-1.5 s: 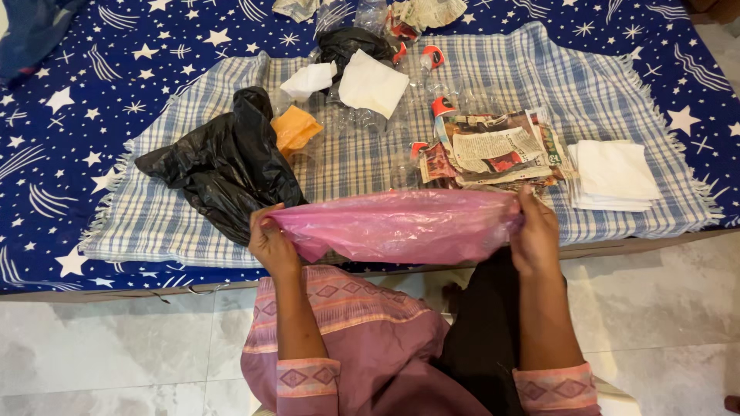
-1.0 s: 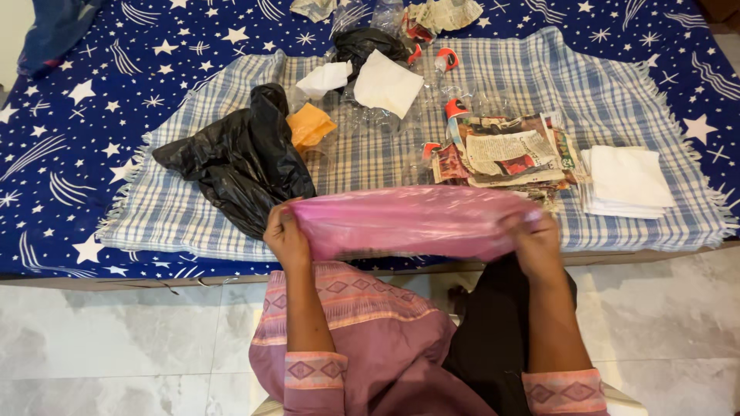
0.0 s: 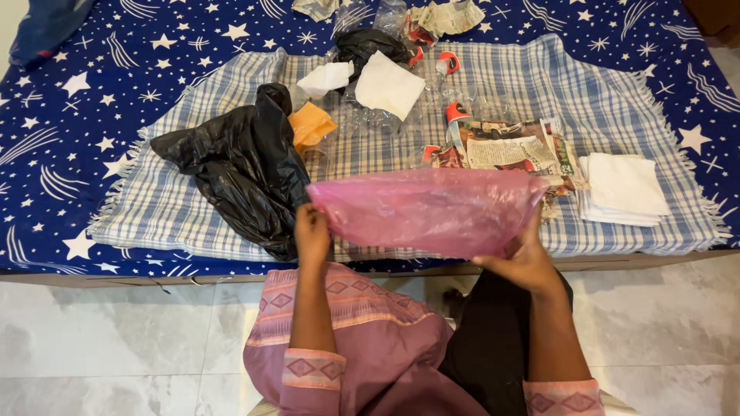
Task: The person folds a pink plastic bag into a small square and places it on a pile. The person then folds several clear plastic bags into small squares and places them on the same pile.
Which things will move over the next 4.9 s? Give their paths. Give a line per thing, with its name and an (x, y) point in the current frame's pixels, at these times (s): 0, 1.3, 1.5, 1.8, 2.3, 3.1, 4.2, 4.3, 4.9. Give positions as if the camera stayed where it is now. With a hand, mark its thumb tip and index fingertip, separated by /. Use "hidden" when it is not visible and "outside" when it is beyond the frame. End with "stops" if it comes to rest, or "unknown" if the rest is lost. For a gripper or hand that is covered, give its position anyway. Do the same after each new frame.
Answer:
pink plastic bag: (425, 211) (406, 200) (378, 208) (337, 209) (325, 218) (337, 216) (326, 159) (328, 165) (335, 154)
left hand: (322, 210)/(321, 206) (288, 203)/(293, 207) (259, 208)/(263, 210) (232, 217)/(236, 217) (229, 222)/(229, 222) (249, 186)/(249, 180) (213, 52)/(216, 62) (212, 46)/(215, 56) (223, 55)/(237, 65)
right hand: (478, 258)/(536, 187) (531, 220)/(530, 213) (540, 216)/(535, 214) (463, 229)/(461, 216) (386, 229)/(393, 196) (406, 198)/(404, 179) (442, 193)/(441, 200) (453, 190)/(448, 197) (479, 194)/(466, 191)

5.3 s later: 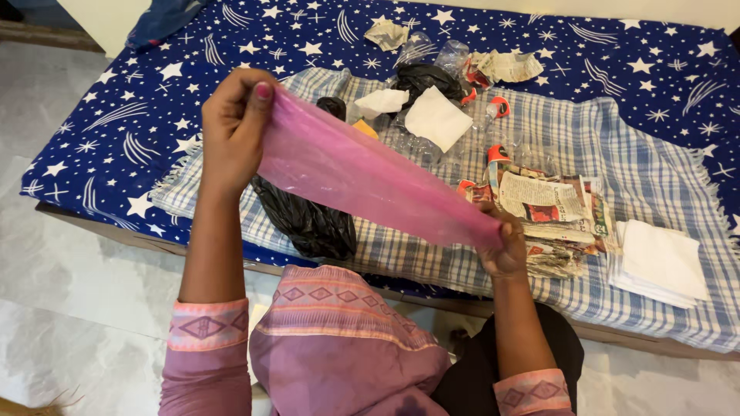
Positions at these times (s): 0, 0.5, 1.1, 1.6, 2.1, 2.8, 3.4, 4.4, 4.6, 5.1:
pink plastic bag: (368, 173) (376, 189) (363, 201) (365, 242) (336, 255) (345, 273) (316, 353) (337, 288) (332, 288) (315, 294)
left hand: (267, 85)/(278, 92) (252, 111)/(263, 119) (238, 125)/(246, 131) (249, 208)/(255, 210) (246, 273)/(249, 268) (287, 272)/(285, 235) (278, 323)/(303, 306) (301, 315)/(292, 301) (298, 317)/(289, 308) (297, 332)/(286, 324)
right hand: (508, 227)/(497, 224) (502, 225)/(511, 226) (486, 213)/(494, 201) (480, 201)/(485, 190) (361, 274)/(362, 236) (355, 307)/(342, 289) (342, 390)/(331, 380) (361, 305)/(352, 301) (364, 304)/(360, 288) (311, 331)/(304, 287)

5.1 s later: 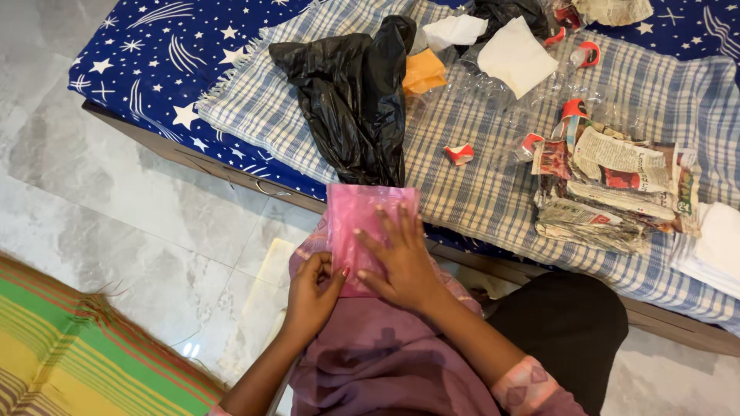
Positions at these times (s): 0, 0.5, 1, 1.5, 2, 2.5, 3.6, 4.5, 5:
pink plastic bag: (368, 236) (370, 226) (375, 243) (374, 245) (422, 215) (466, 188) (464, 187) (461, 192) (443, 193)
left hand: (345, 270)/(335, 262) (372, 258)/(370, 221) (330, 256)/(351, 238) (330, 260)/(350, 245) (389, 265)/(391, 202) (422, 198)/(437, 189) (450, 216)/(463, 184) (462, 231)/(472, 205) (457, 227)/(448, 215)
right hand: (361, 271)/(359, 227) (361, 266)/(367, 220) (428, 247)/(426, 214) (414, 265)/(397, 250) (458, 221)/(457, 203) (496, 222)/(490, 207) (454, 213)/(466, 185) (479, 213)/(513, 197) (452, 218)/(464, 196)

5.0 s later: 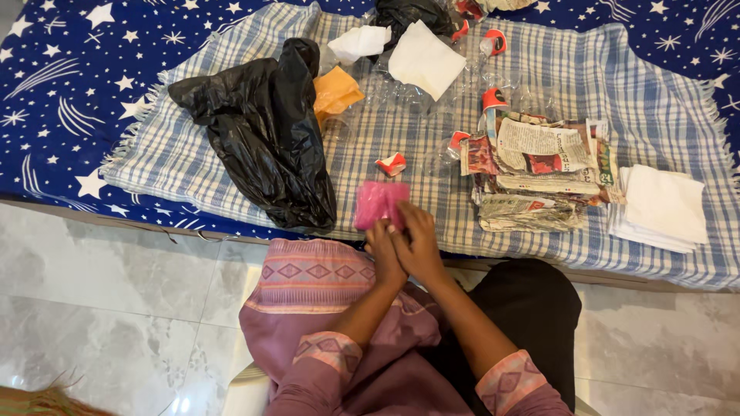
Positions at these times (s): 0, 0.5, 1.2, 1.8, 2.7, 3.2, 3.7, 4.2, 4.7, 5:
pink plastic bag: (382, 205) (381, 204) (395, 203) (403, 198) (394, 213) (417, 212) stops
left hand: (404, 234)/(394, 223) (384, 228)/(363, 223) (389, 231)/(394, 208) (406, 233)/(399, 216) (366, 200)/(372, 193) (394, 226)/(404, 210) (397, 245)/(406, 230) (406, 214)/(392, 222) (402, 214)/(395, 218) (410, 218)/(405, 204)
right hand: (394, 230)/(400, 205) (392, 235)/(388, 210) (400, 240)/(400, 213) (397, 235)/(393, 214) (424, 206)/(419, 203) (429, 215)/(428, 206) (423, 248)/(423, 229) (426, 224)/(440, 210) (417, 223)/(421, 199) (418, 227)/(427, 212)

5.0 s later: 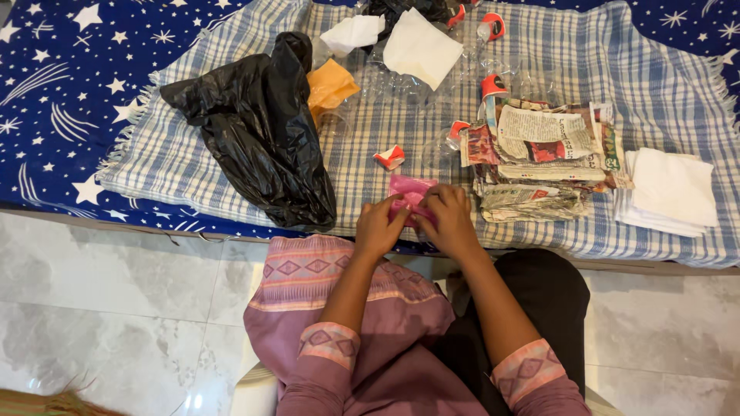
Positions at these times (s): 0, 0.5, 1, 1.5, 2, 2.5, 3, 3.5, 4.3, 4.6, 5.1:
pink plastic bag: (412, 199) (409, 198) (408, 196) (411, 196) (415, 189) (410, 192) (403, 199) (400, 197) (415, 204) (415, 207) (331, 153)
left hand: (408, 209)/(403, 195) (401, 201)/(397, 215) (397, 201)/(382, 195) (392, 227)/(408, 201) (404, 204)/(400, 187) (404, 193)/(394, 185) (395, 188)/(383, 182) (402, 201)/(390, 184) (395, 205)/(396, 204) (396, 213)/(395, 207) (329, 173)/(317, 162)
right hand: (417, 218)/(425, 202) (418, 196)/(424, 190) (413, 185)/(422, 182) (418, 197)/(422, 187) (430, 200)/(431, 193) (425, 198)/(432, 175) (397, 221)/(412, 186) (400, 223)/(416, 186) (404, 233)/(428, 200) (407, 235)/(433, 199) (409, 241)/(434, 201)

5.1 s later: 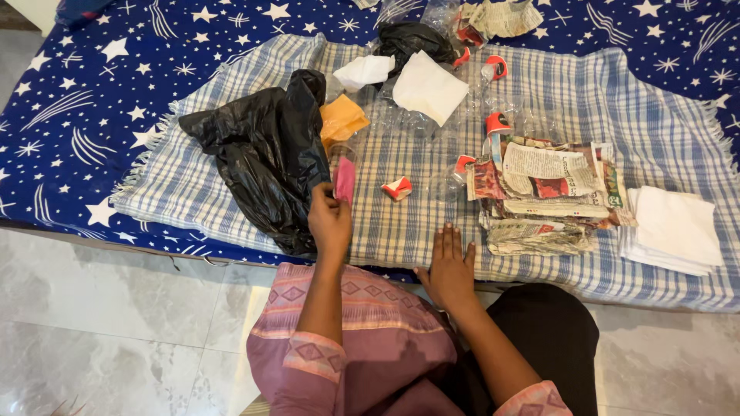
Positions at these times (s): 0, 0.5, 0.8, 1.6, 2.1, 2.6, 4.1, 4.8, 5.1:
pink plastic bag: (345, 180) (315, 172) (326, 168) (328, 177) (333, 172) (342, 174) stops
large black plastic bag: (268, 158) (247, 152) (254, 150) (230, 142) (237, 155) stops
stack of newspaper pieces: (546, 193) (546, 193) (546, 193) (546, 193) (546, 193) (564, 190) (569, 183) stops
clear plastic bottle with red label: (498, 124) (498, 124) (498, 124) (498, 124) (498, 124) (498, 124) (456, 136) stops
clear plastic bottle with red label: (464, 165) (464, 165) (464, 165) (464, 165) (464, 165) hidden (450, 183) (459, 172) (459, 172)
folded orange plastic bag: (342, 120) (325, 122) (331, 123) stops
left hand: (343, 199)/(332, 188) (318, 191)/(298, 180) (344, 192)/(311, 167) (279, 203)/(253, 172) (344, 190)/(333, 165) (526, 162)/(521, 129) (466, 147)/(476, 140) (538, 171)/(515, 172) (537, 179)/(532, 170)
right hand: (417, 268)/(443, 229) (418, 274)/(442, 230) (419, 271)/(442, 230) (419, 273)/(438, 234) (469, 211)/(479, 196) (501, 208)/(531, 171) (527, 217)/(547, 169) (515, 218)/(550, 167) (512, 221)/(551, 166)

